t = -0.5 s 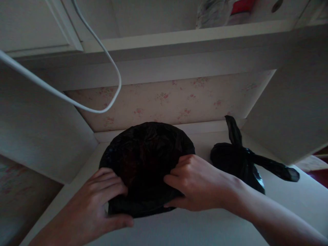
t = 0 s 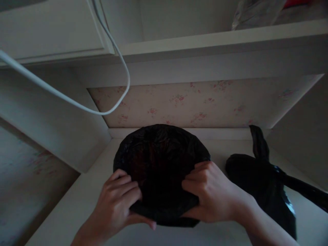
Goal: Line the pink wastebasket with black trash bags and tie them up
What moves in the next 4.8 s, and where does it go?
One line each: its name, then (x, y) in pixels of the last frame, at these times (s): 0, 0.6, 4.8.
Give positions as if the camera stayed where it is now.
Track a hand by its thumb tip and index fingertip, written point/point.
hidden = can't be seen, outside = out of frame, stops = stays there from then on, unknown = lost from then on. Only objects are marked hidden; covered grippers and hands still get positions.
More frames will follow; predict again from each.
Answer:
empty black trash bag: (161, 174) (154, 167) (155, 196)
left hand: (160, 227)/(137, 204) (141, 216)/(129, 190) (104, 185)/(110, 171)
right hand: (175, 212)/(193, 197) (165, 210)/(184, 201) (221, 222)/(215, 174)

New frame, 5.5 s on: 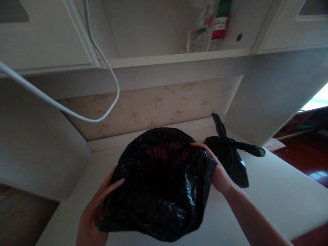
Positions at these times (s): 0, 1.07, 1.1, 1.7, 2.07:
empty black trash bag: (158, 184) (154, 173) (154, 173) (153, 165) (151, 158)
left hand: (117, 197)/(122, 182) (109, 201)/(107, 188) (108, 201)/(106, 188) (98, 170)/(101, 173) (103, 156)/(98, 151)
right hand: (197, 156)/(191, 145) (208, 164)/(207, 161) (207, 164)/(207, 161) (204, 145)/(200, 146) (190, 132)/(192, 120)

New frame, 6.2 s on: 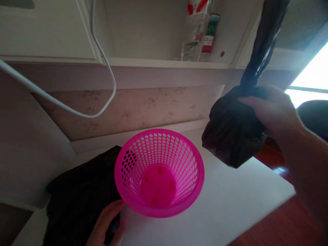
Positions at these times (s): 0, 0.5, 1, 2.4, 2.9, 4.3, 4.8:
black trash bag with rubbish inside: (235, 126) (200, 144) (157, 167) (157, 171) (156, 166) (153, 174) (163, 188)

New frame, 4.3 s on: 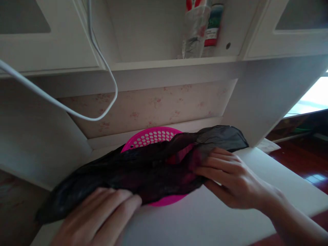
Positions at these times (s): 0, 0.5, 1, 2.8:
black trash bag with rubbish inside: (151, 171) (164, 186) (159, 177) (155, 169)
right hand: (203, 175)/(194, 174) (201, 210)/(194, 208) (209, 161)/(206, 163) (180, 134)/(185, 120)

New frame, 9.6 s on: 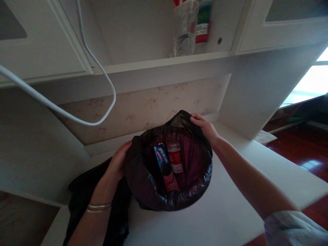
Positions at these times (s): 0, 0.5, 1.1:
black trash bag with rubbish inside: (169, 164) (167, 167) (168, 171)
left hand: (136, 144)/(136, 141) (126, 141)/(120, 139) unknown

